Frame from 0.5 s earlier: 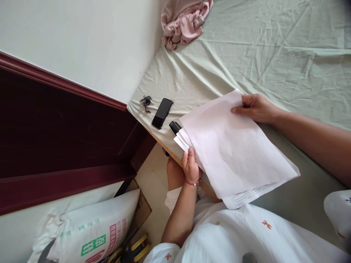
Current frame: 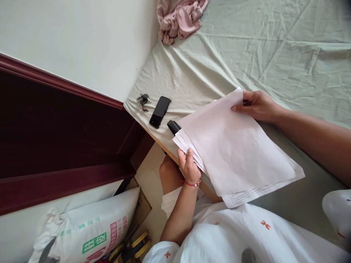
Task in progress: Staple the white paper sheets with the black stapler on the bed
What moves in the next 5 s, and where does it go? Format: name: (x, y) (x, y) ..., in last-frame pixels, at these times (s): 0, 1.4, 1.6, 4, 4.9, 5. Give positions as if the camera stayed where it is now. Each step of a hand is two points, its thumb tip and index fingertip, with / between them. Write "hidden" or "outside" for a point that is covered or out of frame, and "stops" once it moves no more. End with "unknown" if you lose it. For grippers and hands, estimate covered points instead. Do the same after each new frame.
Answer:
stack of white paper sheets: (236, 148) (229, 143) (229, 144) (230, 150) stops
left hand: (189, 149)/(185, 141) (192, 148)/(188, 139) (192, 148)/(188, 140) (192, 149)/(192, 143) (194, 148)/(195, 144) (195, 148)/(195, 144)

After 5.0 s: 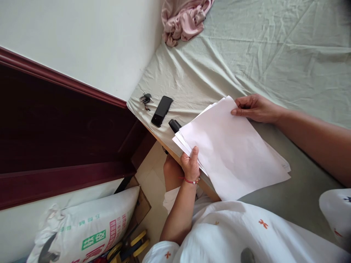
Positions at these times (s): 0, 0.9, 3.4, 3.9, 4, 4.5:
stack of white paper sheets: (230, 149) (178, 122) (199, 120) (213, 131) (213, 136) (199, 116)
left hand: (195, 146)/(196, 142) (154, 135)/(155, 129) (176, 151)/(172, 143) unknown
right hand: (232, 116)/(234, 115) (233, 111)/(223, 107) (233, 120)/(229, 115) (234, 122)/(228, 116) (235, 125)/(228, 119) (232, 123)/(227, 118)

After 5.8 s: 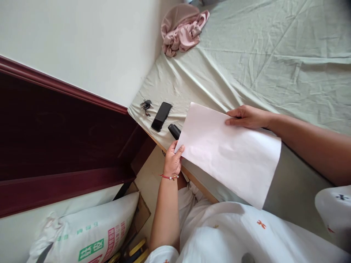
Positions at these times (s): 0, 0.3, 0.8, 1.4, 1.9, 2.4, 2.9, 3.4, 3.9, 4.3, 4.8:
left hand: (186, 145)/(183, 142) (186, 147)/(180, 149) (186, 144)/(181, 150) (187, 142)/(183, 150) (188, 142)/(183, 149) (187, 141)/(180, 144) (189, 142)/(185, 148) (188, 143)/(185, 146) (187, 141)/(182, 146) (187, 140)/(184, 145) (188, 140)/(185, 145)
right hand: (225, 125)/(231, 127) (226, 125)/(237, 123) (226, 128)/(229, 129) (224, 120)/(230, 124) (227, 126)/(226, 125) (228, 122)/(227, 122) (227, 121)/(227, 120) (228, 120)/(228, 122) (230, 120)/(229, 122) stops

